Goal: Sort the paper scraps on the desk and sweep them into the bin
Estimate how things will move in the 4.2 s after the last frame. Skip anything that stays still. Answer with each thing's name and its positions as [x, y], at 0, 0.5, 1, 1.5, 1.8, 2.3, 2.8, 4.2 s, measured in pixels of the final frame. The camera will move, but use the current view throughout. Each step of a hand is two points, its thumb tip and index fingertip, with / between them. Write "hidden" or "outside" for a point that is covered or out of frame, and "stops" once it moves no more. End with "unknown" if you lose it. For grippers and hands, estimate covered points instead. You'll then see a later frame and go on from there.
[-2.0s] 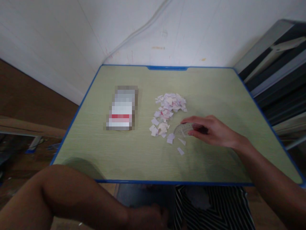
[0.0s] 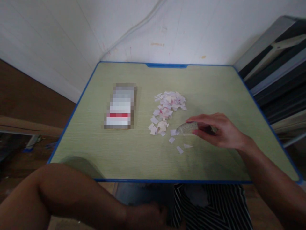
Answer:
clear plastic protractor: [188, 128] [184, 129] [184, 134] [186, 129] [185, 132] [185, 128] [187, 126] [184, 136]
small square paper scrap: [172, 140] [168, 140] [170, 147] stops
right hand: [192, 132]/[183, 124] [189, 132]/[180, 126] [189, 135]/[177, 132] [191, 131]/[181, 126] [191, 133]/[182, 127] [191, 131]/[182, 124] [186, 130]/[180, 123] [189, 142]/[175, 136]

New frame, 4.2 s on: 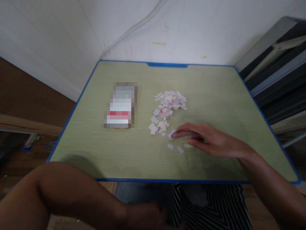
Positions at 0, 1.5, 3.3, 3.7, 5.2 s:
clear plastic protractor: [184, 136] [182, 150] [185, 142] [188, 128] [196, 140]
small square paper scrap: [171, 146] [171, 151] [172, 157] [172, 157] [184, 154]
pale lilac paper scrap: [172, 135] [169, 144] [170, 145] [179, 126] [189, 151]
right hand: [189, 142]/[175, 136] [190, 153]/[171, 146] [184, 147]/[171, 142] [189, 133]/[181, 129] [198, 135]/[197, 140]

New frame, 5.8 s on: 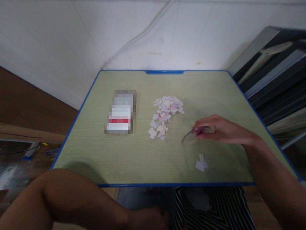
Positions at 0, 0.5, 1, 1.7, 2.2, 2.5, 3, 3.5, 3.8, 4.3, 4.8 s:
clear plastic protractor: [191, 136] [197, 157] [205, 182] [177, 129] [172, 137] [177, 130] [183, 135] [186, 131] [187, 132] [189, 135] [186, 132]
narrow white paper scrap: [201, 165] [202, 172] hidden hidden hidden hidden hidden hidden hidden hidden hidden
small square paper scrap: [200, 166] [201, 174] hidden hidden hidden hidden hidden hidden hidden hidden hidden
pale lilac paper scrap: [202, 164] [203, 172] hidden hidden hidden hidden hidden hidden hidden hidden hidden
left hand: [167, 228]/[181, 226] outside outside outside unknown
right hand: [196, 138]/[196, 138] [201, 158]/[202, 158] [215, 185]/[212, 180] [182, 135]/[182, 135] [177, 139]/[178, 141] [183, 135]/[184, 137] [189, 138]/[191, 140] [190, 135]/[191, 137] [191, 135]/[192, 138] [194, 134]/[197, 137] [192, 134]/[192, 135]

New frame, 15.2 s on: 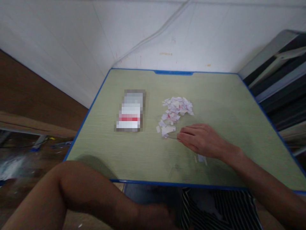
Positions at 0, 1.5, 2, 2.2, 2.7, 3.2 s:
clear plastic protractor: [176, 137] [178, 136] [181, 139] [185, 138] [189, 136] [196, 142]
white paper scrap: [164, 134] [164, 140] [168, 143] [167, 143] [177, 142] [188, 150]
left hand: outside [162, 224]/outside unknown
right hand: [181, 137]/[180, 140] [182, 141]/[185, 144] [185, 141]/[189, 145] [187, 140]/[192, 145] [194, 137]/[199, 143] [201, 143]/[210, 148]

